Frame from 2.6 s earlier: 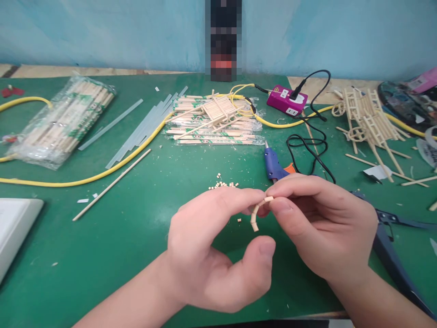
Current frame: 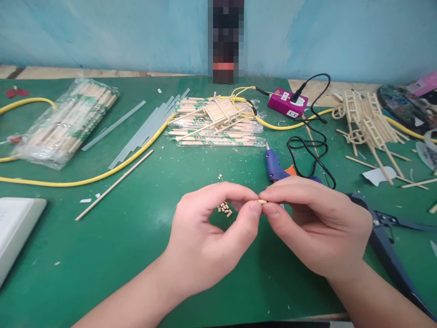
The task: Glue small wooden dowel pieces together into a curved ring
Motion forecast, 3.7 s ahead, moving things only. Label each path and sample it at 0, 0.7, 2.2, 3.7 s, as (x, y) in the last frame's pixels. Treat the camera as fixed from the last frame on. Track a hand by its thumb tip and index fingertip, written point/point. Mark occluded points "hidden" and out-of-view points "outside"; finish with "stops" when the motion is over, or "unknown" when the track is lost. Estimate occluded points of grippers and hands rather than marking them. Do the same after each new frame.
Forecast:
curved wooden dowel arc: (259, 201) (231, 184) (232, 174) (243, 188)
blue hot glue gun: (279, 171) (279, 171) (339, 152) (325, 214)
left hand: (256, 202)/(261, 207) (234, 171)/(233, 183) (241, 176)/(234, 170) (240, 190)/(244, 188)
right hand: (265, 206)/(259, 205) (286, 175)/(277, 173) (295, 155)/(293, 157) (299, 229)/(285, 232)

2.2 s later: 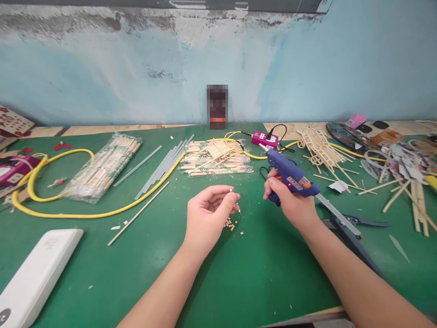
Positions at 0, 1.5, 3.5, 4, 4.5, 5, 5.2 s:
curved wooden dowel arc: (233, 193) (240, 200) stops
blue hot glue gun: (290, 175) (287, 210) stops
left hand: (238, 193)/(234, 191) (239, 202)/(241, 200) (239, 207)/(244, 201) stops
right hand: (269, 178)/(270, 179) (277, 223)/(273, 230) (275, 221)/(279, 236) stops

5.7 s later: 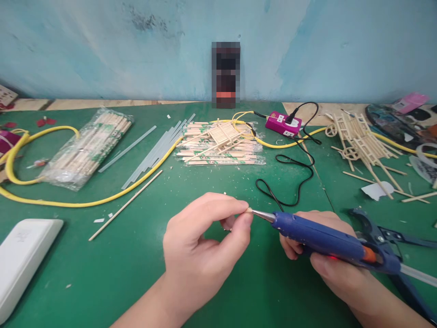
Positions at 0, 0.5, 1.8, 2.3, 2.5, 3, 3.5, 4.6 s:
curved wooden dowel arc: (249, 210) (231, 200) (228, 187) (253, 212) (256, 215) (258, 223) stops
blue hot glue gun: (326, 240) hidden (289, 206) stops
left hand: (242, 218)/(252, 214) (227, 206)/(234, 201) (231, 192)/(229, 188) (251, 216)/(260, 214) (255, 220)/(263, 220) (259, 225)/(268, 226) stops

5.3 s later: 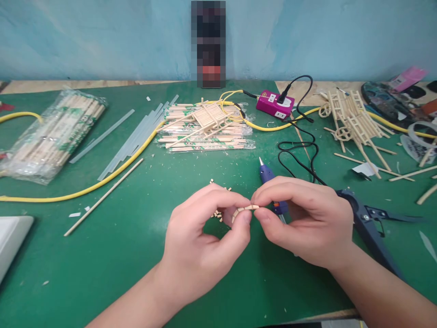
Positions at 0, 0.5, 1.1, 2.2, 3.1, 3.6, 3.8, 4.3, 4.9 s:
curved wooden dowel arc: (242, 210) (242, 209) (244, 206) (239, 198) (246, 209) (252, 222) (252, 223) (252, 225) (237, 192)
left hand: (242, 214)/(251, 211) (244, 213)/(252, 211) (243, 209)/(250, 206) (244, 194)/(246, 198) (248, 196)/(249, 203) (260, 210)/(256, 222) (260, 209)/(256, 222) (258, 212)/(256, 223) (237, 189)/(238, 191)
right hand: (258, 208)/(258, 216) (257, 208)/(258, 216) (259, 212)/(258, 208) (250, 204)/(251, 216) (260, 189)/(252, 186) (256, 199)/(246, 199) (257, 201)/(248, 204) (256, 202)/(249, 206) (248, 208)/(244, 199)

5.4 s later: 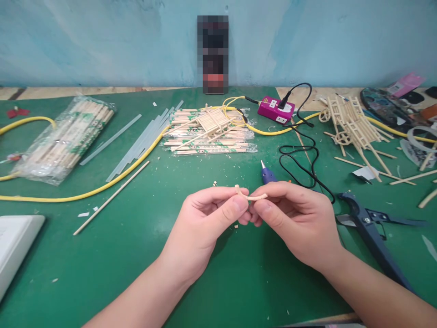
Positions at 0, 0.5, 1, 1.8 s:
curved wooden dowel arc: (250, 198) (251, 198) (251, 202) (259, 213)
left hand: (251, 196)/(251, 197) (245, 197)/(247, 191) (249, 201)/(248, 200) (259, 216)/(259, 215)
right hand: (253, 204)/(250, 204) (257, 202)/(254, 202) (257, 205)/(253, 209) (262, 213)/(262, 222)

